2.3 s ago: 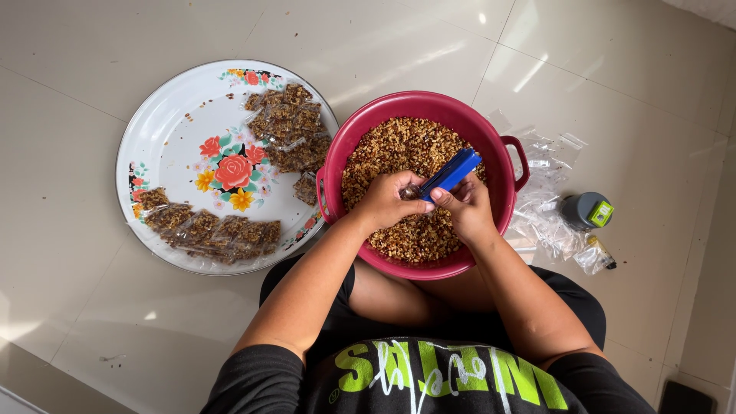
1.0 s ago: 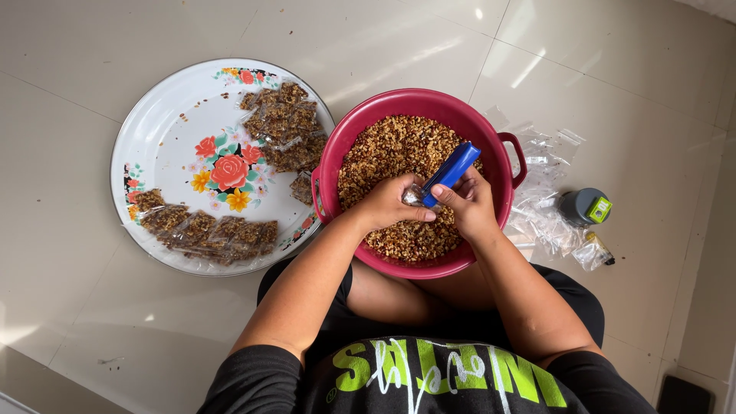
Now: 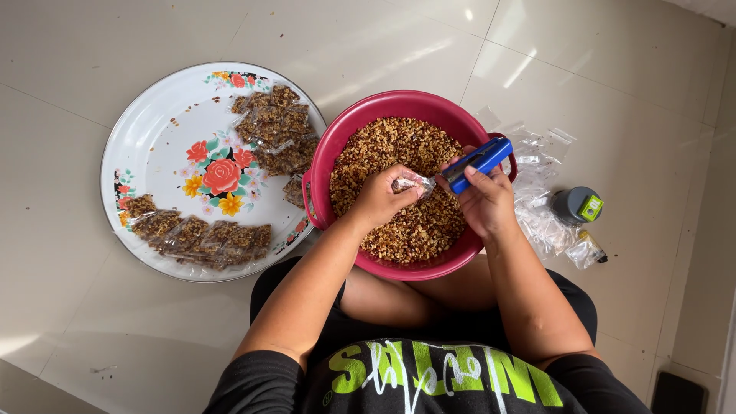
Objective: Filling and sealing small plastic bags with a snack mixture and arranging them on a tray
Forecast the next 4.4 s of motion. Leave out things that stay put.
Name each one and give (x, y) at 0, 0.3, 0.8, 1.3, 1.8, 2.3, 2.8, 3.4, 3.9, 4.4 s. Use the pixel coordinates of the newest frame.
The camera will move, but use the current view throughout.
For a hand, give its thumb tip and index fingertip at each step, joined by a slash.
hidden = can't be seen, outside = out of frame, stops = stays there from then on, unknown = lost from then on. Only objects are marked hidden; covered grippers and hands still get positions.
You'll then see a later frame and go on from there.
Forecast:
blue stapler: (477, 164) (460, 166) (457, 168) (450, 172) (450, 172) (450, 170) stops
small clear snack packet: (413, 185) (413, 186) (414, 187) (413, 192) (413, 191) (413, 189) (414, 189) (415, 173) (424, 172) (427, 177)
left hand: (420, 190)/(417, 182) (425, 196)/(422, 185) (435, 209)/(420, 179) (435, 208)/(427, 192) (435, 208)/(428, 194) (434, 205)/(426, 192) (435, 206)/(427, 192) (417, 187)/(416, 173) (418, 189)/(416, 165) (419, 185)/(416, 181)
right hand: (465, 168)/(463, 150) (446, 175)/(449, 162) (440, 181)/(449, 166) (434, 186)/(443, 174) (433, 183)/(443, 172) (432, 180)/(442, 170) (433, 180)/(443, 171) (442, 189)/(464, 161) (420, 191)/(430, 172) (420, 189)/(426, 184)

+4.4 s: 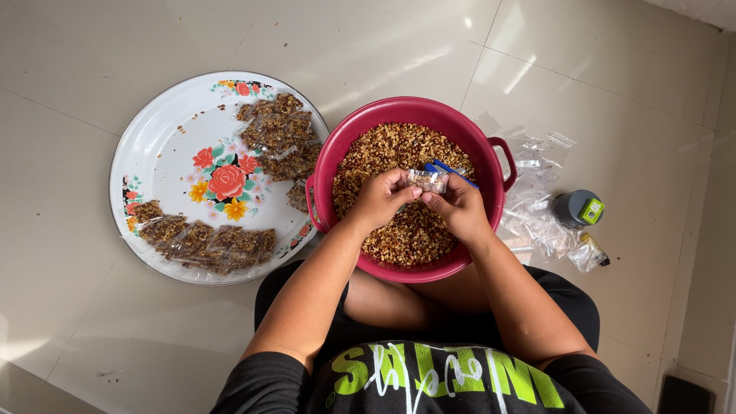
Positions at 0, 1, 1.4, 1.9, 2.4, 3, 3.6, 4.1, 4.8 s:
small clear snack packet: (427, 182) (431, 175) (416, 169) (433, 181) (442, 179) (261, 131) (270, 118) (266, 124) (266, 124)
left hand: (419, 190)/(417, 185) (417, 187)/(413, 175) (426, 185)/(421, 166) (426, 193)/(426, 175) (421, 193)/(418, 167) (252, 142)/(248, 137) (264, 111)/(268, 106) (204, 240)/(205, 226) (215, 253)/(221, 253)
right hand: (420, 193)/(426, 188) (433, 186)/(441, 189) (421, 198)/(421, 177) (434, 187)/(442, 189) (478, 179)/(466, 180) (455, 189)/(458, 184) (451, 187)/(454, 185) (450, 177)/(454, 179) (443, 182)/(444, 182)

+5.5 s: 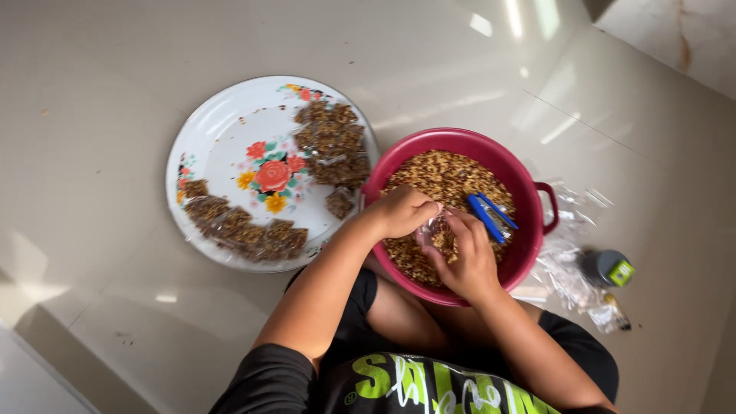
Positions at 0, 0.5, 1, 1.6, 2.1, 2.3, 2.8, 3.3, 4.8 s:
small clear snack packet: (435, 231) (456, 230) (450, 239) (451, 235) stops
left hand: (442, 208)/(424, 223) (462, 223)/(462, 218) (453, 223)/(453, 219) (457, 225)/(457, 222) (454, 221)/(456, 221) (456, 216)/(458, 214) (452, 218)/(458, 213) (453, 226)/(454, 220) (455, 220)/(455, 221)
right hand: (424, 247)/(447, 215) (451, 240)/(450, 219) (463, 225)/(464, 223) (464, 220)/(463, 219) (457, 225)/(465, 221) (465, 221)/(468, 216) (470, 222)/(471, 220) (462, 229)/(466, 225) (462, 225)/(470, 230)

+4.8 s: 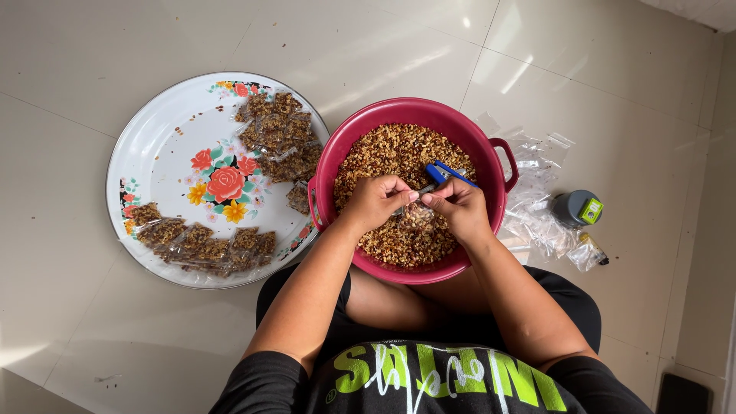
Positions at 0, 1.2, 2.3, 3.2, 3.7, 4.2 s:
blue stapler: (450, 175) (455, 172) (437, 172) (436, 174) (442, 174) (470, 158)
left hand: (412, 194)/(413, 195) (408, 201)/(410, 195) (428, 203)/(423, 187) (423, 204)/(424, 188) (444, 216)/(434, 206) (428, 200)/(428, 200)
right hand: (422, 197)/(431, 200) (450, 174)/(448, 173) (425, 182)/(429, 180) (423, 187)/(429, 180) (431, 176)/(435, 176) (473, 162)/(463, 162)

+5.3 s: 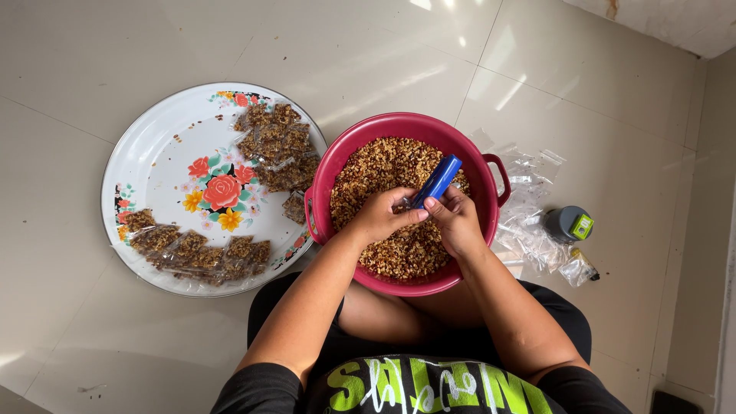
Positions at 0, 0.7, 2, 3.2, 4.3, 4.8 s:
left hand: (431, 212)/(424, 194) (427, 214)/(426, 200) (427, 219)/(427, 200) (424, 218)/(418, 213) (426, 226)/(424, 207) (426, 224)/(423, 209)

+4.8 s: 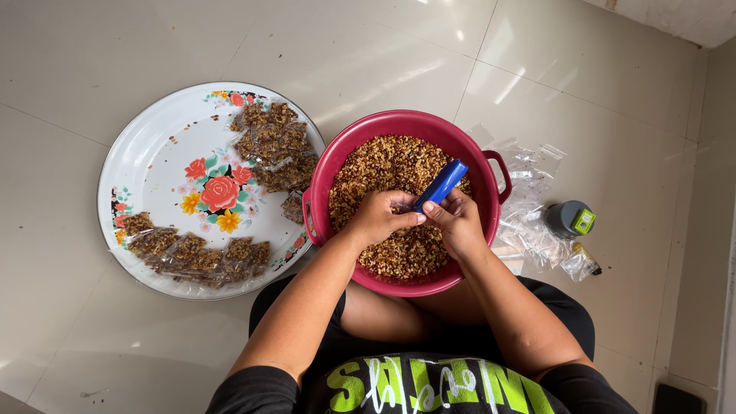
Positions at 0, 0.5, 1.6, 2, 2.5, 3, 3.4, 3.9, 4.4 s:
small clear snack packet: (405, 208) (405, 207) (405, 194) (416, 195) (413, 199) (413, 195) (414, 197) (421, 191) (411, 198)
left hand: (426, 223)/(423, 207) (425, 221)/(422, 205) (408, 209)/(407, 188) (415, 208)/(411, 201) (414, 208)/(411, 207) (413, 201)/(412, 195) (414, 207)/(412, 198) (411, 197)/(411, 182) (408, 201)/(413, 176)
right hand: (424, 203)/(429, 193) (422, 202)/(428, 192) (449, 194)/(448, 176) (415, 203)/(424, 207) (419, 200)/(423, 202) (407, 210)/(416, 207) (416, 201)/(418, 203) (420, 198)/(428, 193) (404, 210)/(419, 216)

